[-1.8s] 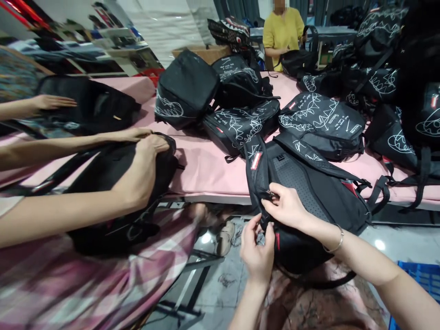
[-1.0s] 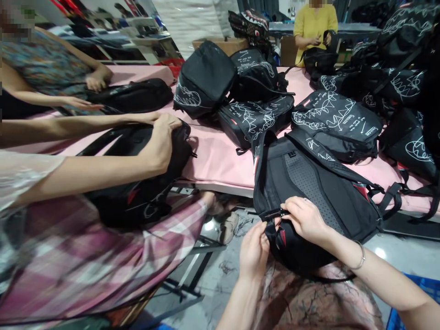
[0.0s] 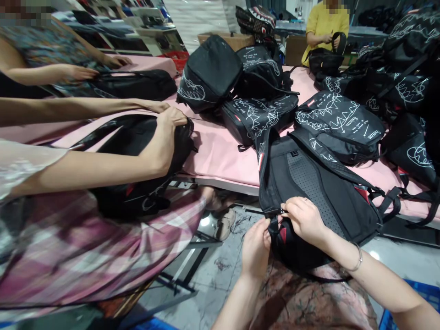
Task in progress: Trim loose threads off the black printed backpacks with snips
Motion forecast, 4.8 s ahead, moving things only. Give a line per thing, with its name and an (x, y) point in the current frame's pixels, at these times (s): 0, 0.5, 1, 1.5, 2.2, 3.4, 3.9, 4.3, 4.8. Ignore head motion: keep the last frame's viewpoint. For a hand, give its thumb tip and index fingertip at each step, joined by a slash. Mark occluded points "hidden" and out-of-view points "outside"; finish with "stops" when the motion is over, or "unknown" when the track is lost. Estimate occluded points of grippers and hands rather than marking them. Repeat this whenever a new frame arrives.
thread snips with red ribbon: (280, 211) (282, 211) (284, 211) (293, 201) (285, 213) (290, 202) (294, 205) (296, 212) (307, 224)
right hand: (286, 211)/(282, 211) (288, 213)/(284, 209) (286, 213)/(287, 212) (291, 205)/(292, 200) (292, 213)/(287, 213) (280, 215)/(286, 204) (294, 209)/(295, 212) (297, 216)/(298, 212) (307, 229)/(304, 225)

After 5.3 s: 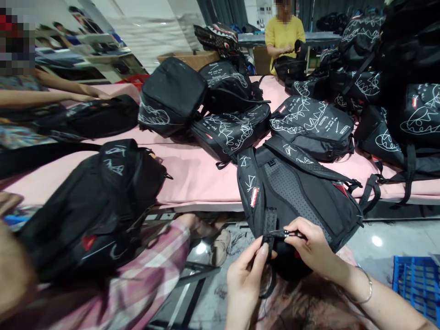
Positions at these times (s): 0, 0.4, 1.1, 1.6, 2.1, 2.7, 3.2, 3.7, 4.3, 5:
black printed backpack: (298, 206) (298, 207) (296, 204) (296, 206) (295, 208) (287, 209) (279, 204) (270, 202) (259, 204) (254, 207)
thread snips with red ribbon: (287, 234) (300, 227) (304, 215) (295, 232) (310, 227) (272, 194) (268, 195) (264, 192) (257, 189) (247, 179)
left hand: (267, 249)/(267, 238) (254, 250)/(256, 250) (285, 244)/(284, 237) (279, 241)/(280, 235) (233, 238)/(247, 258) (253, 208)/(253, 196) (253, 202)/(253, 192) (246, 205)/(249, 193) (236, 211)/(241, 197) (230, 215)/(238, 201)
right hand: (288, 236)/(286, 237) (293, 232)/(289, 226) (301, 220)/(299, 214) (300, 236)/(295, 230) (309, 229)/(305, 226) (268, 196)/(274, 196) (263, 198)/(268, 197) (260, 195)/(265, 194) (254, 193)/(259, 191) (246, 186)/(248, 181)

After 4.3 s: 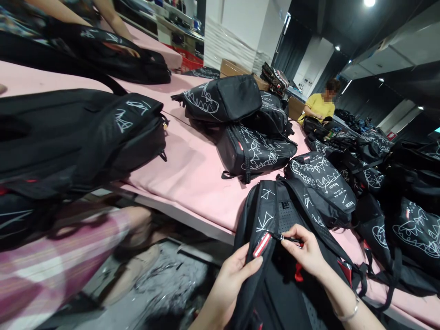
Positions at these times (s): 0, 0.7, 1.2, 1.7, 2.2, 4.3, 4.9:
black printed backpack: (290, 261) (285, 262) (283, 262) (284, 262) (286, 263) (303, 267) (298, 268)
thread snips with red ribbon: (286, 238) (282, 221) (281, 220) (276, 225) (274, 229) (287, 225) (282, 226)
left hand: (263, 258)/(267, 239) (257, 261)/(262, 244) (255, 262)/(262, 242) (258, 261)/(264, 241) (265, 261)/(270, 240) (224, 275)/(217, 259) (253, 262)/(247, 242)
right hand: (284, 241)/(285, 241) (281, 231)/(279, 224) (281, 228)/(279, 222) (274, 237)/(271, 230) (273, 241)/(270, 234) (281, 226)/(281, 234) (287, 229)/(283, 223)

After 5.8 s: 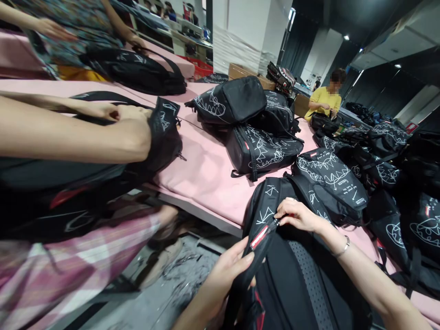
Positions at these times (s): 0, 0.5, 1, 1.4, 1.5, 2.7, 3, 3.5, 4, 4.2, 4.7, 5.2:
black printed backpack: (300, 258) (303, 261) (306, 265) (310, 267) (311, 267) (303, 246) (301, 242) (315, 250) (297, 259) (300, 264) (301, 262) (304, 262)
thread snips with red ribbon: (277, 222) (272, 232) (293, 242) (297, 243) (297, 242) (329, 242) (380, 266) (381, 300) (334, 319) (332, 329) (340, 319) (350, 310)
left hand: (258, 251)/(262, 236) (269, 257)/(267, 233) (281, 252)/(272, 226) (285, 252)/(276, 227) (286, 252)/(277, 226) unknown
right hand: (279, 226)/(277, 221) (274, 234)/(272, 232) (302, 248)/(298, 241) (305, 250)/(301, 244) (305, 250)/(300, 244) (330, 244)/(330, 237) (374, 259)/(373, 269) (360, 310)/(354, 290) outside/(314, 311) outside/(312, 318) (332, 326)/(329, 300) (354, 316)/(349, 312)

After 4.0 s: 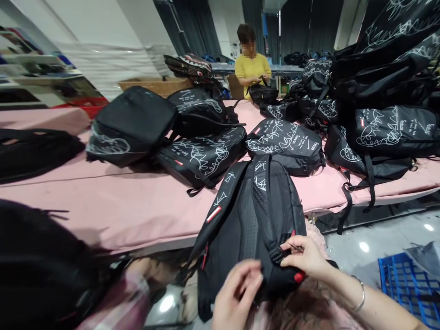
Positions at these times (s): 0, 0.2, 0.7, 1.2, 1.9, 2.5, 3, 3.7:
thread snips with red ribbon: (294, 248) (296, 255) (295, 246) (293, 238) (290, 234) (287, 272) (301, 230) (294, 232)
right hand: (278, 266)/(279, 253) (279, 271)/(281, 258) (289, 255)/(285, 240) (294, 241)/(295, 239) (297, 231)/(296, 230) (283, 256)/(290, 264) (303, 234)/(300, 227) (296, 234)/(292, 228)

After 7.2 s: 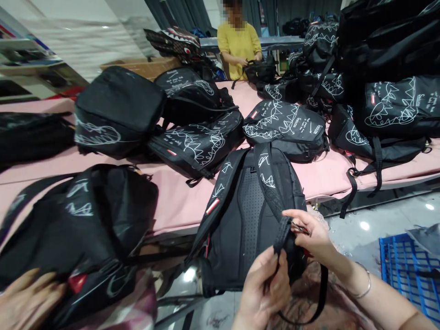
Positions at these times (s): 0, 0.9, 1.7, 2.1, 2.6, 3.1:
black printed backpack: (254, 218) (255, 216) (256, 216) (256, 218) (253, 224) (266, 216)
thread snips with red ribbon: (298, 227) (290, 234) (305, 208) (290, 203) (311, 202) (320, 191)
left hand: (279, 259)/(284, 263) (275, 246)/(276, 238) (272, 219)/(267, 213) (275, 203)/(277, 207) (244, 244)/(255, 256) (206, 266)/(208, 258)
right hand: (289, 236)/(285, 224) (295, 235)/(292, 230) (303, 209)/(303, 207) (291, 204)/(294, 204) (309, 204)/(308, 200) (314, 192)/(310, 189)

